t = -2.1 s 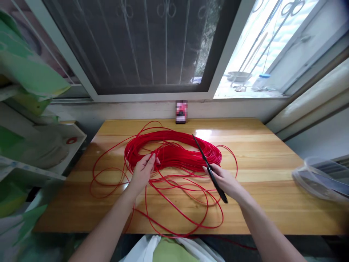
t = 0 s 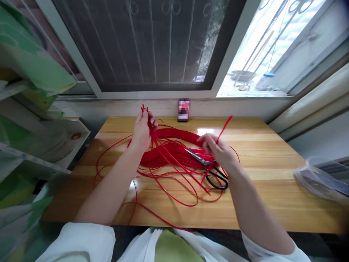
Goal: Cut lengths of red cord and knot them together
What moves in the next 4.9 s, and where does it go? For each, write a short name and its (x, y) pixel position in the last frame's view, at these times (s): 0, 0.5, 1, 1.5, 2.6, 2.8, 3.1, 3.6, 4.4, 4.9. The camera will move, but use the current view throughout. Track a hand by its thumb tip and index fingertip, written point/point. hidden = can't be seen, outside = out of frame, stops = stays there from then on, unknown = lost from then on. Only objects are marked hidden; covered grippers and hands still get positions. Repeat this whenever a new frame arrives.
bunch of red cord lengths: (159, 146) (158, 153) (129, 162) (133, 171) (171, 160) (171, 160) (170, 160) (161, 158) (159, 145) (164, 143)
right hand: (204, 136)/(197, 143) (180, 171)/(179, 172) (213, 153)/(211, 151) (219, 148)/(213, 158) (177, 155)/(174, 158) (175, 153)/(173, 159) (173, 154)/(171, 159) (166, 156)/(164, 160) (158, 150)/(156, 148) (162, 145)/(158, 138)

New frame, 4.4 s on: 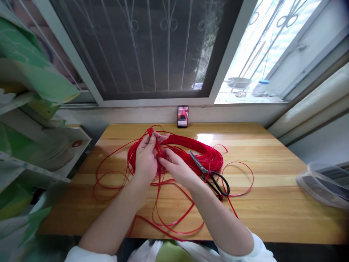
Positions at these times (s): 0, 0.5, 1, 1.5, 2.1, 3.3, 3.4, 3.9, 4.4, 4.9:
bunch of red cord lengths: (159, 153) (164, 151) (164, 151) (164, 151) (163, 152) (143, 160) (143, 160) (151, 171) (155, 181) (172, 176)
left hand: (156, 135)/(158, 136) (163, 138)/(167, 136) (163, 138)/(169, 134) (165, 138)/(169, 134) (163, 137)/(170, 142) (88, 133)/(86, 135) (87, 136)/(85, 136) (81, 145)/(79, 150) (123, 139)/(125, 146) (175, 164)/(173, 169)
right hand: (158, 158)/(156, 156) (162, 152)/(158, 146) (165, 152)/(161, 140) (164, 153)/(160, 143) (165, 155)/(161, 145) (187, 177)/(194, 186) (188, 180)/(196, 187) (212, 186)/(220, 195) (185, 174)/(192, 184) (171, 174)/(175, 183)

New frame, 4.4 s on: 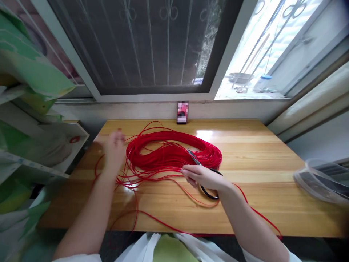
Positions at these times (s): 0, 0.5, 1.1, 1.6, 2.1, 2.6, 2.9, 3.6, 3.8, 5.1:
bunch of red cord lengths: (153, 177) (171, 172) (164, 163) (154, 152) (160, 151) (160, 148) (179, 136) (176, 153) (180, 153) (167, 158)
left hand: (121, 135)/(122, 141) (173, 161)/(171, 165) (159, 147)/(159, 152) (112, 125)/(116, 129) (105, 130)/(109, 133) (100, 137)/(104, 140) (122, 143)/(123, 148) (163, 145)/(162, 141) (179, 148)/(180, 149) (171, 158)/(168, 164)
right hand: (183, 170)/(191, 180) (170, 171)/(173, 179) (173, 168)/(179, 178) (197, 167)/(204, 175) (215, 162)/(224, 172) (219, 150)/(222, 158) (246, 139)/(243, 147) (189, 155)/(191, 164) (183, 157)/(189, 166) (228, 172)/(228, 170)

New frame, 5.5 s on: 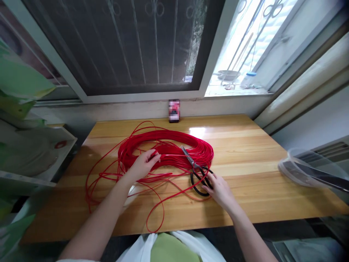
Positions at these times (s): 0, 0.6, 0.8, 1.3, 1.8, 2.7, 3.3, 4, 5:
large black iron scissors: (196, 170) (207, 177) (204, 179) (185, 168) (166, 167) (149, 152) (158, 160) (149, 157) (150, 158)
bunch of red cord lengths: (157, 156) (146, 153) (135, 149) (155, 158) (151, 162) (131, 166) (137, 165) (128, 165) (129, 165)
left hand: (161, 156)/(158, 160) (151, 151)/(150, 152) (140, 145)/(140, 148) (160, 157)/(160, 161) (159, 157)/(163, 156) (143, 142)/(146, 144) (153, 144)/(154, 147) (139, 140)/(137, 146) (142, 142)/(141, 144)
right hand: (205, 184)/(204, 175) (217, 188)/(221, 186) (217, 187)/(215, 183) (189, 179)/(193, 169) (171, 177)/(175, 169) (204, 172)/(202, 169) (175, 164)/(173, 157) (179, 160)/(179, 156) (207, 154)/(210, 146)

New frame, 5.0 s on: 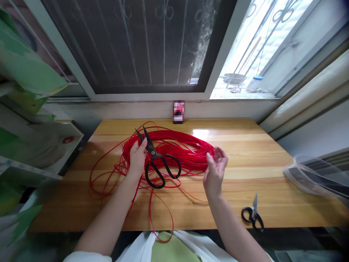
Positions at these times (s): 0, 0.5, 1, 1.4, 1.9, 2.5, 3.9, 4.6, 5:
large black iron scissors: (155, 156) (162, 158) (230, 149) stops
small black-handled scissors: (254, 213) (254, 213) (254, 213) (254, 213) (254, 213) (233, 187) (170, 157) (178, 147) (207, 158)
bunch of red cord lengths: (134, 162) (141, 162) (148, 147) (153, 149) (164, 154) (168, 154) (158, 157) (149, 147) (136, 133)
left hand: (148, 140)/(146, 143) (155, 141)/(155, 145) (153, 144)/(151, 148) (159, 147)/(157, 151) (165, 151)/(164, 159) (169, 153)/(169, 161) (168, 157)/(171, 159) (150, 140)/(155, 142) (140, 128)/(143, 123)
right hand: (212, 155)/(214, 148) (167, 181)/(167, 167) (229, 162)/(234, 161) (232, 158)/(238, 159) (242, 193)/(248, 194) (234, 198)/(237, 193) (179, 173)/(177, 170) (181, 163)/(188, 161) (210, 165)/(213, 165)

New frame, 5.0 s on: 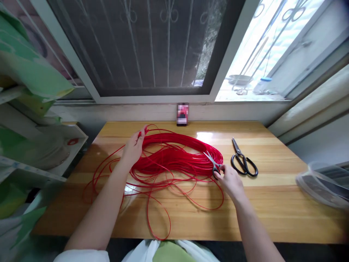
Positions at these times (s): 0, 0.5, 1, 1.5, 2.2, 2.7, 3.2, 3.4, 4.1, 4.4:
small black-handled scissors: (215, 167) (228, 176) stops
bunch of red cord lengths: (140, 138) (131, 134) (150, 138) (163, 138) (166, 139) (166, 139) (165, 126) (165, 125) (166, 127) (146, 135)
left hand: (144, 133)/(147, 126) (138, 126)/(143, 133) (154, 136)/(153, 142) (165, 135)/(168, 136) (171, 138)/(176, 136) (168, 136)/(176, 140) (171, 119)/(175, 131) (170, 116)/(175, 130) (172, 122)/(175, 129) (122, 106)/(125, 110)
right hand: (216, 171)/(219, 171) (208, 163)/(207, 159) (181, 141)/(180, 144) (167, 143)/(173, 144) (170, 143)/(178, 146) (169, 143)/(178, 144) (165, 135)/(158, 131) (160, 135)/(154, 136) (166, 135)/(166, 142) (166, 150)/(170, 162)

